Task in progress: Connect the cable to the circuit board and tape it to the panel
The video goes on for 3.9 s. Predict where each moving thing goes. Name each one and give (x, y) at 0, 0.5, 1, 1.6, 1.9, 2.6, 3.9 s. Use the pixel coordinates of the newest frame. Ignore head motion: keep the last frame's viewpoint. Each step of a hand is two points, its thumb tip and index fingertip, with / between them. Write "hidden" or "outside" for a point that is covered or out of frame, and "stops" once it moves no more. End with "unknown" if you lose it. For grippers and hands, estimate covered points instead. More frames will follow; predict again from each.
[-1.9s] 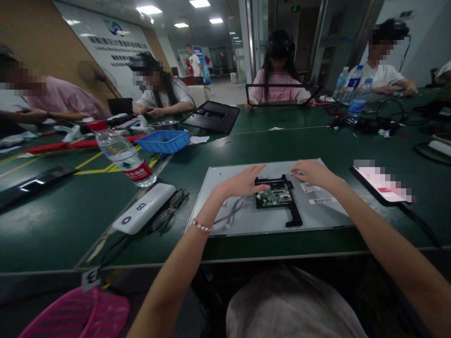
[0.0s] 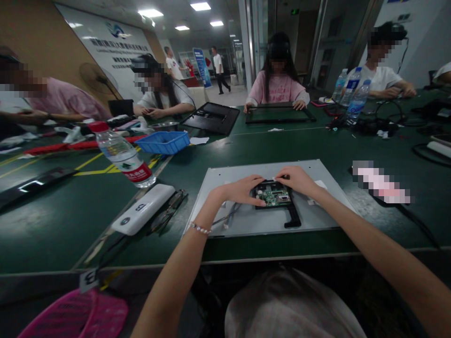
small white tape piece: hidden hidden hidden (304, 187) (305, 187) (296, 197) (295, 196)
left hand: (265, 207)/(268, 180) (264, 207)/(267, 180) (265, 207)/(267, 180) (265, 206)/(268, 179) (265, 206)/(269, 179) (289, 201)/(298, 195) (280, 194)/(285, 184)
right hand: (278, 179)/(275, 181) (278, 180)/(275, 181) (280, 179)/(275, 180) (310, 187)/(304, 183) (313, 189)/(306, 185) (297, 196)/(293, 194) (299, 192)/(296, 194)

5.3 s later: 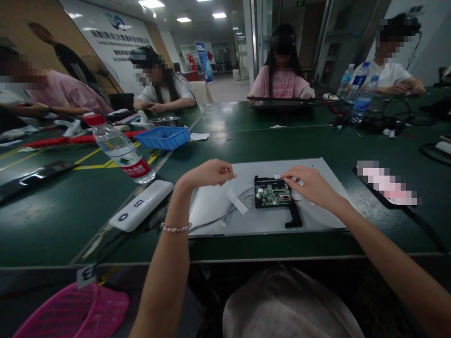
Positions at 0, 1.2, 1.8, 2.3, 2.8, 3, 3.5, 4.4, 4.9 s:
long white tape strip: (237, 201) (238, 202) (237, 203) (235, 202) (236, 202) (237, 203) (232, 192) hidden hidden
small white tape piece: (278, 176) (278, 176) (278, 176) (278, 176) (278, 176) (278, 176) (278, 176) (278, 176) (290, 172)
left hand: (236, 179)/(230, 184) (238, 208)/(232, 200) (231, 198)/(226, 199) (226, 186)/(222, 189) (234, 187)/(227, 190) (238, 192)/(234, 195) (222, 188)/(225, 191) (268, 202)/(268, 175) (268, 202)/(269, 176)
right hand: (287, 180)/(280, 180) (242, 231)/(243, 221) (243, 231)/(248, 228) (247, 226)/(246, 225) (294, 173)/(290, 172) (300, 176)/(295, 176) (298, 198)/(295, 196) (286, 175)/(281, 171) (287, 168)/(282, 170)

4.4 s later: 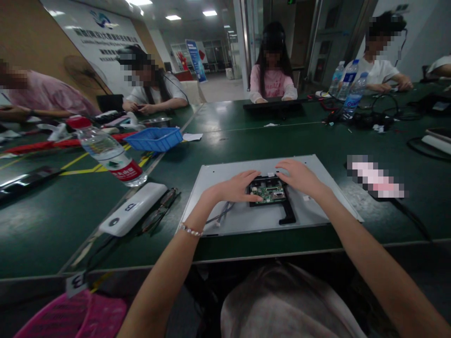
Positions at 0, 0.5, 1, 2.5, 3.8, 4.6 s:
small white tape piece: (271, 174) (283, 170) (294, 167) (271, 176) stops
small white tape piece: hidden hidden (301, 184) hidden (300, 185) (289, 187)
left hand: (261, 201)/(261, 173) (262, 201)/(262, 175) (262, 201)/(262, 175) (262, 201)/(261, 173) (261, 202)/(260, 174) (267, 197)/(282, 187)
right hand: (279, 173)/(274, 169) (279, 166)/(275, 168) (297, 167)/(294, 164) (272, 175)/(269, 177) (306, 182)/(299, 182) (294, 186)/(291, 184)

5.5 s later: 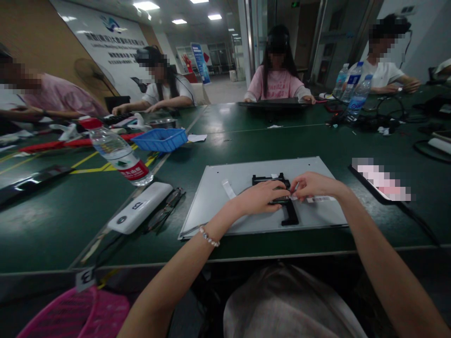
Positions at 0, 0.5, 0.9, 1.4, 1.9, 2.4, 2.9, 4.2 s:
long white tape strip: (229, 190) (229, 190) (229, 190) (229, 190) (236, 187) (237, 203) (238, 204) (232, 218)
left hand: (280, 207)/(292, 198) (280, 207)/(291, 199) (280, 208)/(291, 198) (238, 176)/(232, 172) (230, 181)/(230, 184) (232, 194)/(227, 192) (237, 204)/(233, 200) (244, 203)/(237, 201)
right hand: (295, 198)/(291, 195) (295, 199)/(290, 198) (294, 197)/(290, 198) (287, 186)/(284, 188) (285, 180)/(282, 181) (259, 207)/(249, 196) (250, 239)/(241, 218) (227, 254)/(239, 228)

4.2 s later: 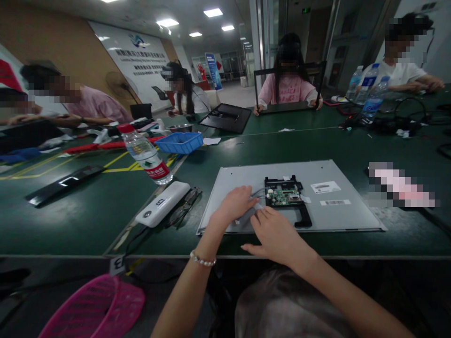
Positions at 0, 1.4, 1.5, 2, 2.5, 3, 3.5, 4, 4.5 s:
long white tape strip: (248, 214) (255, 205) (255, 204) (254, 204) (253, 204) (251, 198) (249, 193) (240, 190) (239, 189)
small white tape piece: (307, 199) (307, 199) (307, 199) (307, 199) (307, 199) (305, 197) (303, 194) (316, 186) (315, 187)
left hand: (257, 202)/(251, 200) (250, 207)/(255, 200) (251, 206)/(254, 200) (253, 204)/(253, 199) (252, 204)/(253, 196) (265, 211)/(266, 199) (255, 206)/(260, 204) (243, 202)/(249, 197) (242, 203)/(245, 193)
right hand: (242, 248)/(253, 225) (258, 241)/(253, 218) (258, 239)/(253, 217) (259, 237)/(254, 215) (262, 235)/(253, 218) (312, 200)/(304, 193) (307, 200)/(300, 194) (319, 184)/(315, 180) (307, 180)/(300, 175)

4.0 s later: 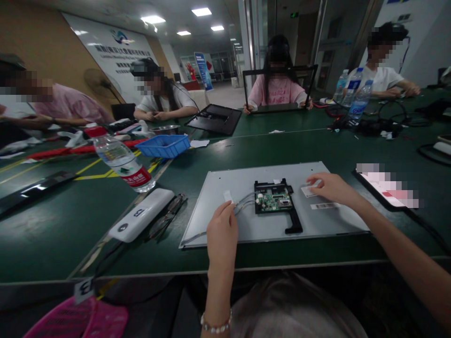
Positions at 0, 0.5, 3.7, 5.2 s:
right hand: (311, 189)/(306, 184) (299, 186)/(291, 180) (297, 184)/(292, 185) (280, 179)/(276, 182)

